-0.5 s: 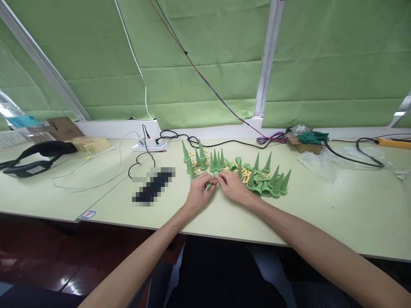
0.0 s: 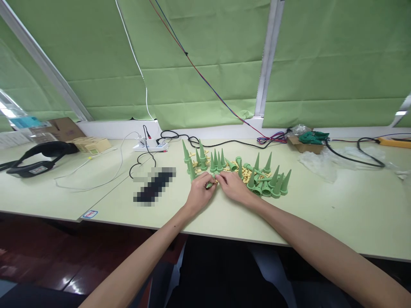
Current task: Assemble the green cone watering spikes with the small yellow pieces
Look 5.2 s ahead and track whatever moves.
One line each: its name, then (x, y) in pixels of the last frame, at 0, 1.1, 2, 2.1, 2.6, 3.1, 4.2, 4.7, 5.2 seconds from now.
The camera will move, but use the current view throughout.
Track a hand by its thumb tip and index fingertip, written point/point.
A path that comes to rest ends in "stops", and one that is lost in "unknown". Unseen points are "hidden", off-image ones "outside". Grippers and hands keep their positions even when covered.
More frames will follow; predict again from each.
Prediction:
green cone watering spike: (209, 185) (213, 185) (198, 156) (198, 156) (197, 156) hidden (198, 160) stops
green cone watering spike: (212, 163) (212, 163) (212, 163) (212, 163) (212, 163) (212, 163) hidden (211, 171) (211, 176)
left hand: (213, 183)/(213, 188) (215, 188)/(218, 187) (207, 167)/(209, 163) (205, 167)/(208, 159) (202, 169)/(209, 160) (202, 163)/(210, 154) (211, 164)/(217, 157) (215, 168)/(219, 163) (218, 182)/(222, 171)
right hand: (216, 175)/(221, 185) (220, 168)/(225, 184) (218, 171)/(225, 186) (218, 171)/(224, 186) (217, 172)/(221, 186) (217, 173)/(221, 187) (219, 179)/(219, 183) (225, 179)/(224, 165) (225, 180)/(222, 169)

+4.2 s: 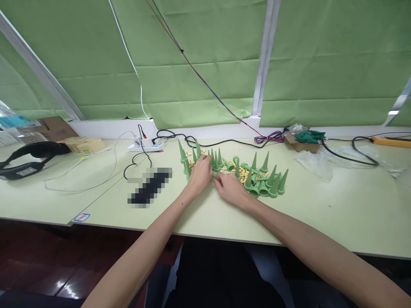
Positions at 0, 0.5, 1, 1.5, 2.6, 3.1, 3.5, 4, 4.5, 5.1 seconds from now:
green cone watering spike: hidden (208, 172) (208, 177) (209, 181) (207, 178) stops
small yellow piece: hidden hidden hidden hidden (214, 173) (211, 177) (210, 178) (210, 180) stops
left hand: (208, 164)/(214, 157) (211, 168)/(216, 163) (215, 182)/(219, 171) (211, 178)/(210, 169) (208, 174)/(209, 173) (207, 174)/(207, 177) (205, 176)/(206, 175) (206, 176)/(206, 176) stops
right hand: (216, 180)/(217, 184) (222, 179)/(221, 165) (222, 181)/(220, 169) (231, 183)/(220, 175) (216, 176)/(212, 174) (215, 177)/(210, 181) (213, 178)/(208, 181) (213, 180)/(209, 178) (213, 179)/(211, 180) (213, 177)/(212, 183)

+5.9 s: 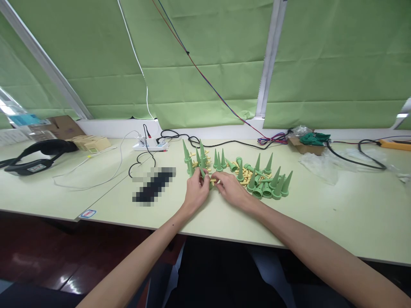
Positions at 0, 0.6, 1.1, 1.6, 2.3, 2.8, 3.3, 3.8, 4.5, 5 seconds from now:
left hand: (208, 175)/(208, 176) (211, 177)/(211, 179) (212, 175)/(211, 178) (212, 174)/(211, 180) (202, 170)/(206, 176) (205, 171)/(208, 183) (206, 172)/(210, 178) (209, 172)/(214, 176) (214, 176)/(213, 170) (216, 179)/(212, 165)
right hand: (217, 183)/(210, 181) (219, 184)/(217, 188) (216, 182)/(219, 189) (216, 181)/(218, 188) (218, 173)/(220, 183) (217, 173)/(220, 183) (216, 173)/(220, 183) (218, 173)/(220, 182) (220, 171)/(224, 181) (222, 169)/(225, 180)

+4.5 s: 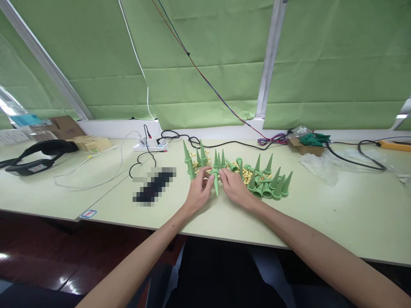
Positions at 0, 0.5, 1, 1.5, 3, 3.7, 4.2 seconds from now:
left hand: (214, 176)/(213, 170) (216, 179)/(213, 165) (214, 175)/(213, 175) (205, 170)/(215, 192) (218, 179)/(219, 182) (217, 177)/(217, 180) (212, 173)/(213, 185)

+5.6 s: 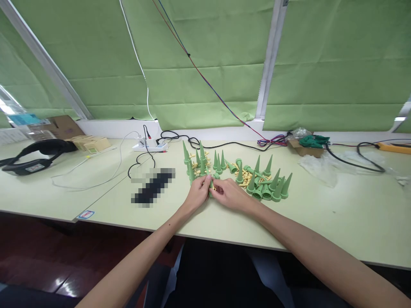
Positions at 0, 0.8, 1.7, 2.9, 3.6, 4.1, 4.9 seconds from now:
left hand: (213, 175)/(215, 186) (214, 176)/(216, 189) (214, 176)/(212, 181) (213, 176)/(212, 178) (215, 179)/(213, 182) (215, 178)/(212, 181) (210, 175)/(207, 183)
right hand: (213, 189)/(217, 195) (213, 192)/(217, 197) (224, 179)/(220, 177) (234, 185)/(232, 175) (234, 185)/(230, 179) (230, 184)/(221, 180) (232, 184)/(221, 179)

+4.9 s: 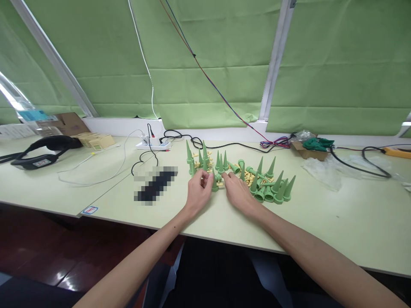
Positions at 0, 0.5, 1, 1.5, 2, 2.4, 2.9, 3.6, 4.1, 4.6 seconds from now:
left hand: (213, 175)/(209, 182) (214, 176)/(211, 185) (213, 176)/(212, 185) (212, 176)/(212, 183) (216, 178)/(211, 173) (219, 181)/(214, 186) (213, 175)/(213, 177) (215, 176)/(214, 178) (215, 176)/(213, 177) (218, 179)/(216, 179)
right hand: (234, 184)/(223, 179) (222, 176)/(216, 170) (219, 178)/(213, 175) (217, 177)/(215, 178) (227, 169)/(222, 174) (226, 169)/(222, 172) (225, 169)/(222, 176) (223, 173)/(220, 179) (221, 175)/(217, 178) (222, 175)/(219, 181)

